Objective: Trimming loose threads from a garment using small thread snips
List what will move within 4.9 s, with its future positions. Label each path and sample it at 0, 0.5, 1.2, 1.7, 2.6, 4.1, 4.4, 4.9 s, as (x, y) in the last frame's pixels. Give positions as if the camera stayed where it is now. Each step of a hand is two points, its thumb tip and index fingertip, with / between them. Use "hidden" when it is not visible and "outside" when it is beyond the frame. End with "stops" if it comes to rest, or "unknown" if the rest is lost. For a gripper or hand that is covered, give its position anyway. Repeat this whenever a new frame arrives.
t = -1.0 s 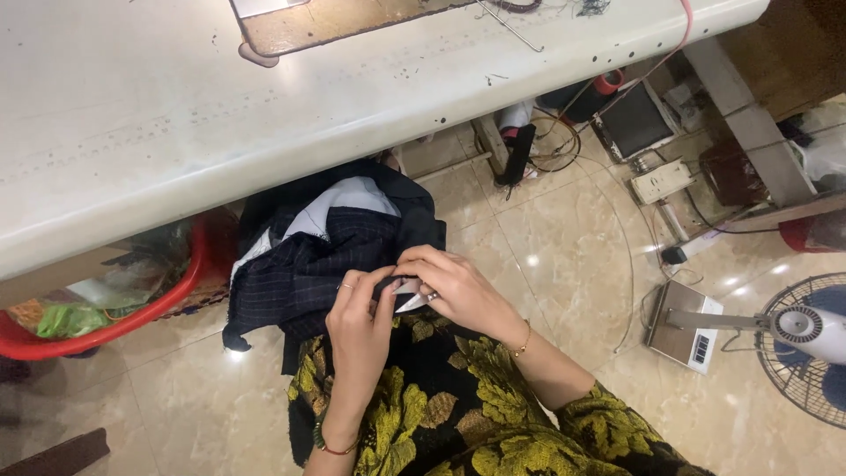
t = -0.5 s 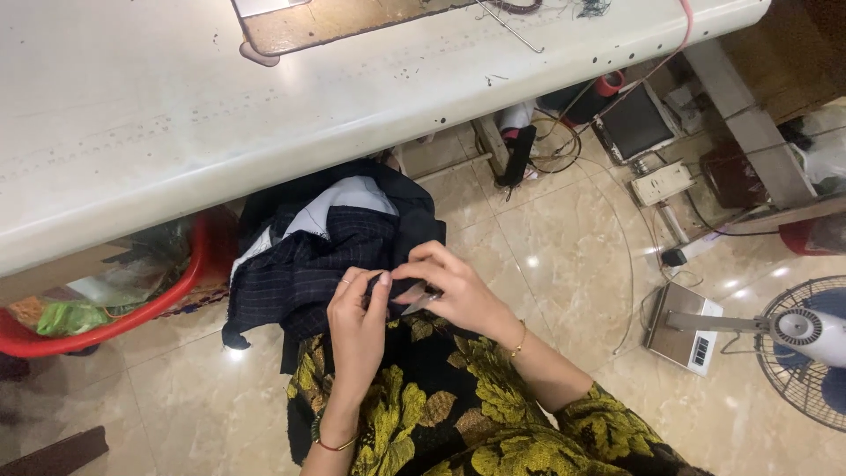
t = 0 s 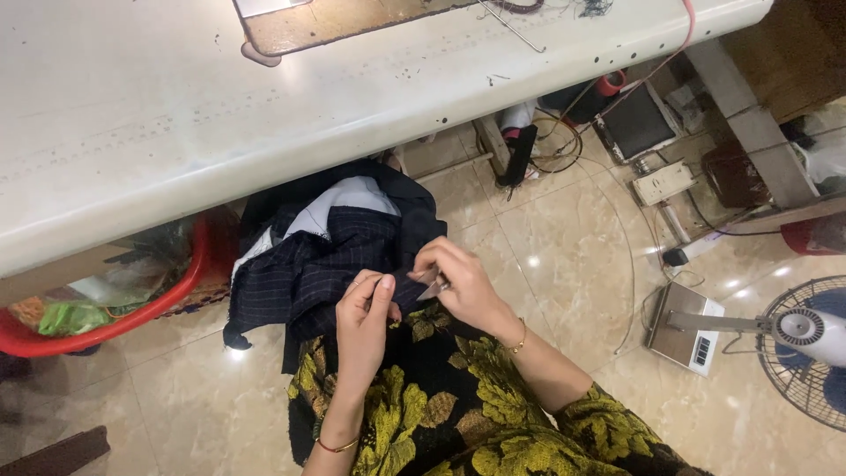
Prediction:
navy pinstriped garment with white lining: (333, 262) (338, 259) (335, 260) (333, 260) (319, 266) (315, 268) (318, 266) (336, 264)
small metal thread snips: (435, 286) (431, 290) (429, 298) (461, 257) (409, 274) (409, 277) (432, 275) (413, 283)
left hand: (386, 277)/(403, 292) (386, 276)/(404, 293) (387, 276)/(406, 301) (371, 272)/(392, 290) (368, 270)/(391, 272) (366, 271)/(392, 283) (373, 272)/(395, 289) (381, 276)/(392, 310)
right hand: (415, 268)/(414, 273) (401, 281)/(400, 266) (402, 280)/(398, 275) (442, 243)/(437, 245) (406, 280)/(409, 298) (406, 276)/(411, 295) (400, 277)/(397, 262) (403, 273)/(406, 269)

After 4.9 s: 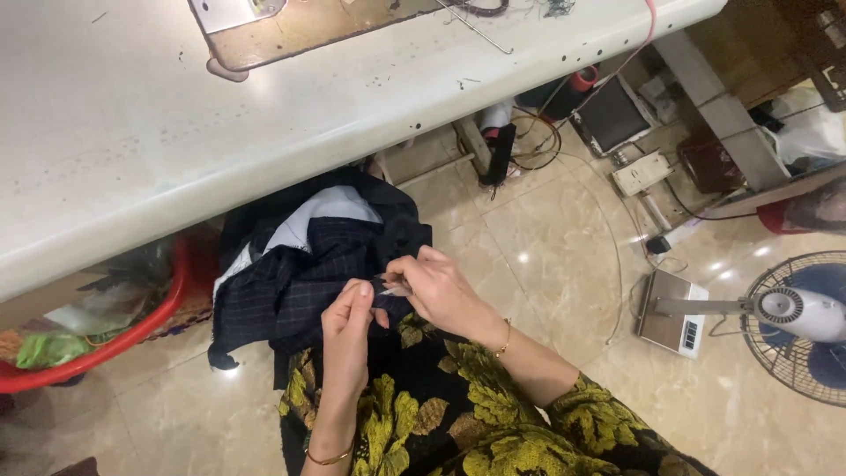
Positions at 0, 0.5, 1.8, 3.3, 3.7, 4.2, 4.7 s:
navy pinstriped garment with white lining: (321, 275) (321, 275) (320, 274) (302, 278) stops
small metal thread snips: (400, 290) (423, 260) (417, 290) (395, 270) (403, 268) stops
left hand: (367, 284)/(381, 318) (384, 291)/(387, 305) (390, 287)/(394, 273) (366, 280)/(378, 267) (370, 281)/(380, 266) (364, 281)/(376, 265) (370, 281)/(387, 278)
right hand: (390, 280)/(392, 275) (410, 266)/(411, 277) (392, 277)/(402, 277) (389, 284)/(400, 271) (400, 269)/(403, 284) (403, 283)/(404, 278) (406, 274)/(418, 284)

